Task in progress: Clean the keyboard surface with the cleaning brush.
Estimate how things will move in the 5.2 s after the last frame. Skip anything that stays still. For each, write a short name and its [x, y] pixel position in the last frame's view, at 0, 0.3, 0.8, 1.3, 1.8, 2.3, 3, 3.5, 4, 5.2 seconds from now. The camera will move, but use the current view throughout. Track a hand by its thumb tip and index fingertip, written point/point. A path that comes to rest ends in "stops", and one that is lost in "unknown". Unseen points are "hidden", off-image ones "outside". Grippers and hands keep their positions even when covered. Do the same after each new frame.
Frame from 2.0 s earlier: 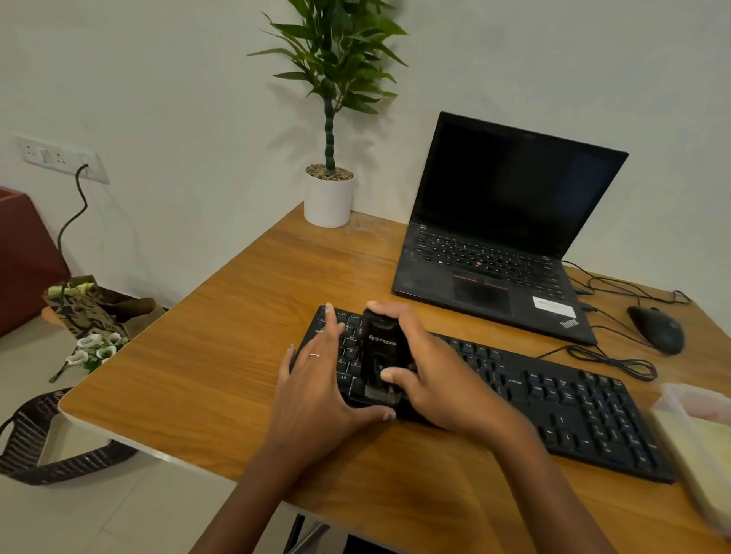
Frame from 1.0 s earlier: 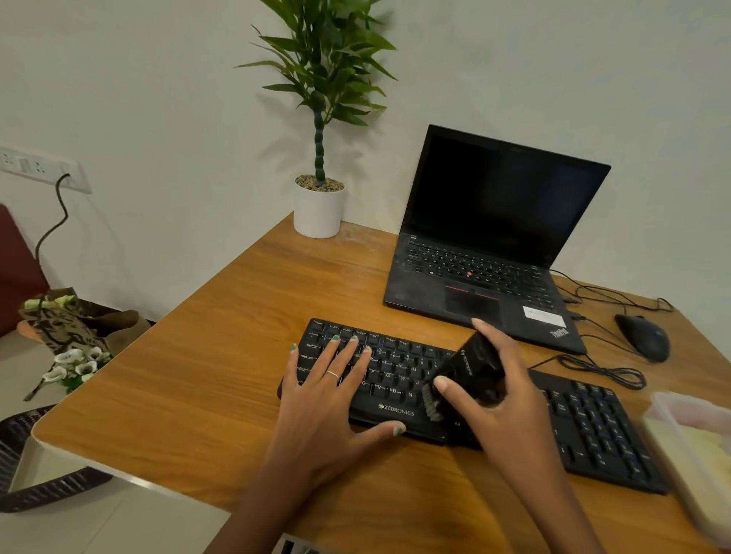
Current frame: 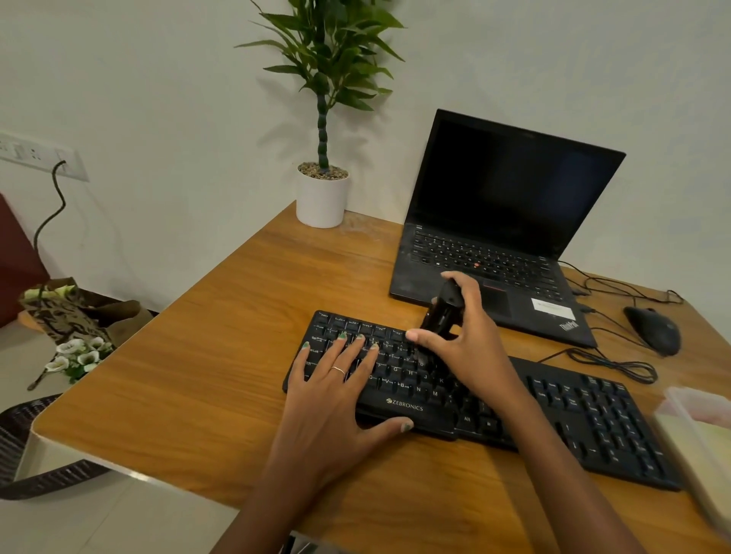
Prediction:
black cleaning brush: [440, 320] [452, 349] [448, 340] [447, 350] [440, 347] [441, 315] [430, 298] [416, 300] [419, 299] [434, 314]
left hand: [409, 412]/[371, 357] [408, 411]/[371, 357] [408, 412]/[370, 357] [407, 409]/[370, 359] [410, 413]/[372, 356] [412, 413]/[374, 357] [410, 414]/[372, 360] [411, 412]/[374, 357] [410, 412]/[373, 360] [411, 421]/[377, 333]
right hand: [404, 336]/[437, 273] [415, 373]/[448, 300] [411, 355]/[444, 291] [412, 366]/[437, 301] [406, 363]/[422, 303] [410, 324]/[435, 274] [402, 308]/[429, 260] [390, 305]/[419, 257] [393, 304]/[423, 257] [405, 318]/[437, 272]

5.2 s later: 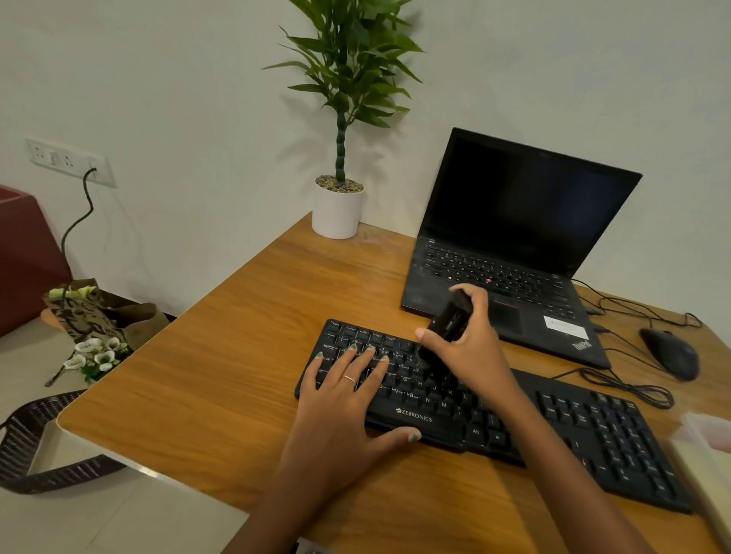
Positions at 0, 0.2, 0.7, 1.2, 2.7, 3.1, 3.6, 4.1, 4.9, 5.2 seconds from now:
black cleaning brush: [445, 328] [443, 330] [440, 347] [448, 343] [440, 370] [444, 364] [450, 335] [429, 330] [420, 340] [422, 332]
left hand: [420, 433]/[388, 345] [421, 434]/[388, 347] [421, 436]/[389, 347] [422, 426]/[386, 371] [418, 428]/[384, 372] [420, 428]/[386, 364] [419, 428]/[382, 376] [421, 434]/[388, 350] [420, 427]/[382, 383] [425, 426]/[388, 359]
right hand: [416, 331]/[449, 287] [413, 338]/[435, 287] [405, 357]/[430, 304] [416, 345]/[442, 296] [402, 381]/[434, 326] [403, 374]/[444, 326] [414, 343]/[454, 290] [397, 334]/[433, 290] [387, 349]/[416, 303] [390, 343]/[416, 290]

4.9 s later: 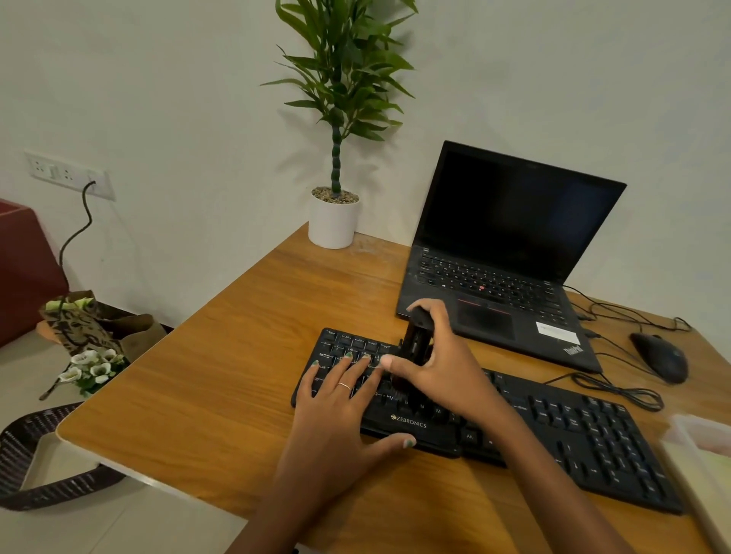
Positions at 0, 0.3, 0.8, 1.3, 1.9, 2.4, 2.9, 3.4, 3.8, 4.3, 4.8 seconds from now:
black cleaning brush: [413, 346] [415, 339] [437, 338] [429, 332] [430, 355] [423, 361] [417, 356] [407, 360] [407, 354] [415, 350] [424, 350]
left hand: [414, 432]/[378, 390] [419, 430]/[383, 366] [416, 436]/[384, 352] [415, 436]/[384, 354] [414, 438]/[383, 354] [414, 438]/[384, 354] [412, 438]/[382, 358] [415, 437]/[361, 335] [415, 436]/[360, 335] [417, 438]/[360, 335] [416, 434]/[366, 339]
right hand: [381, 355]/[409, 310] [385, 349]/[409, 297] [408, 337]/[428, 298] [396, 339]/[427, 294] [399, 369]/[419, 315] [389, 380]/[412, 320] [383, 374]/[408, 311] [372, 370]/[408, 320] [372, 368]/[407, 318] [377, 363]/[414, 315] [393, 370]/[417, 313]

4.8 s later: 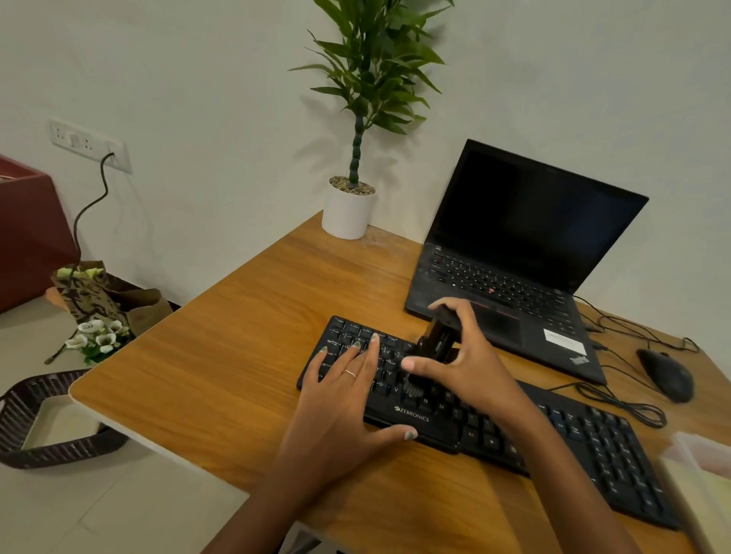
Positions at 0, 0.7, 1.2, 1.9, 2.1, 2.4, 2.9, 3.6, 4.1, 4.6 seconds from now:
black cleaning brush: [434, 345] [431, 320] [424, 315] [423, 319] [409, 329] [412, 330] [406, 332] [406, 322] [407, 339] [406, 338]
right hand: [402, 362]/[429, 308] [399, 325]/[433, 285] [395, 320]/[426, 281] [392, 325]/[428, 282] [378, 337]/[411, 290] [380, 340]/[412, 292] [373, 341]/[407, 298] [370, 329]/[408, 284] [373, 351]/[404, 303] [371, 347]/[406, 302]

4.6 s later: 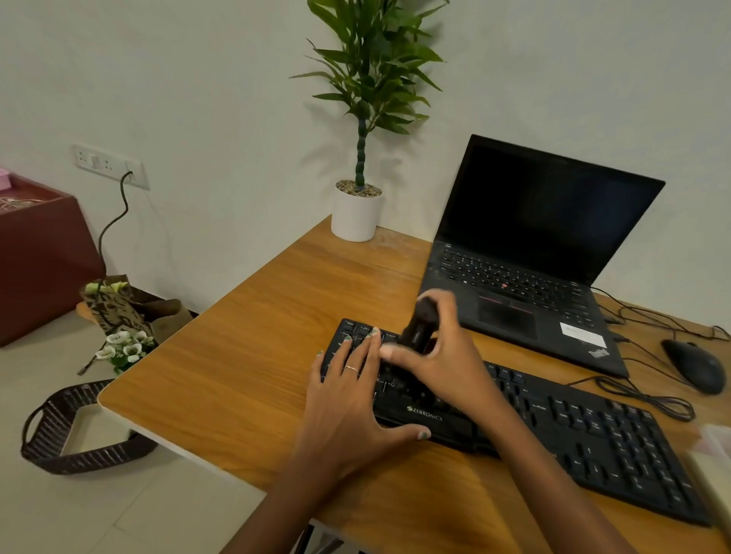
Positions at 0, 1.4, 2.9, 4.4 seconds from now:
black cleaning brush: [415, 337] [417, 345] [410, 334] [448, 326]
left hand: [429, 426]/[377, 325] [423, 428]/[359, 320] [423, 427]/[359, 320] [429, 418]/[377, 336]
right hand: [380, 347]/[414, 301] [380, 359]/[413, 309] [372, 336]/[416, 299] [424, 328]/[463, 285]

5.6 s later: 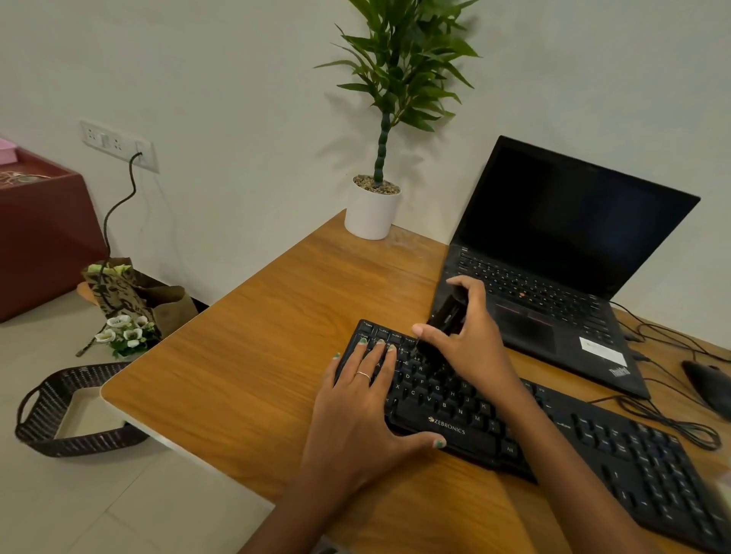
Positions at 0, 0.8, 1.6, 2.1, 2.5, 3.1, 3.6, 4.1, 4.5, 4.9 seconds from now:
black cleaning brush: [445, 321] [449, 319] [431, 330] [429, 330] [430, 342] [429, 351] [445, 313] [427, 312] stops
left hand: [444, 431]/[389, 356] [445, 433]/[389, 355] [445, 432]/[389, 351] [446, 431]/[389, 352] [438, 430]/[383, 326] [429, 420]/[373, 319] [436, 425]/[376, 324] stops
right hand: [412, 325]/[447, 279] [421, 324]/[453, 278] [399, 343]/[424, 288] [396, 342]/[420, 288] [395, 349]/[431, 291] [393, 367]/[427, 301] [413, 316]/[452, 268] [397, 319]/[429, 269] [396, 312]/[427, 263] [396, 312]/[427, 265]

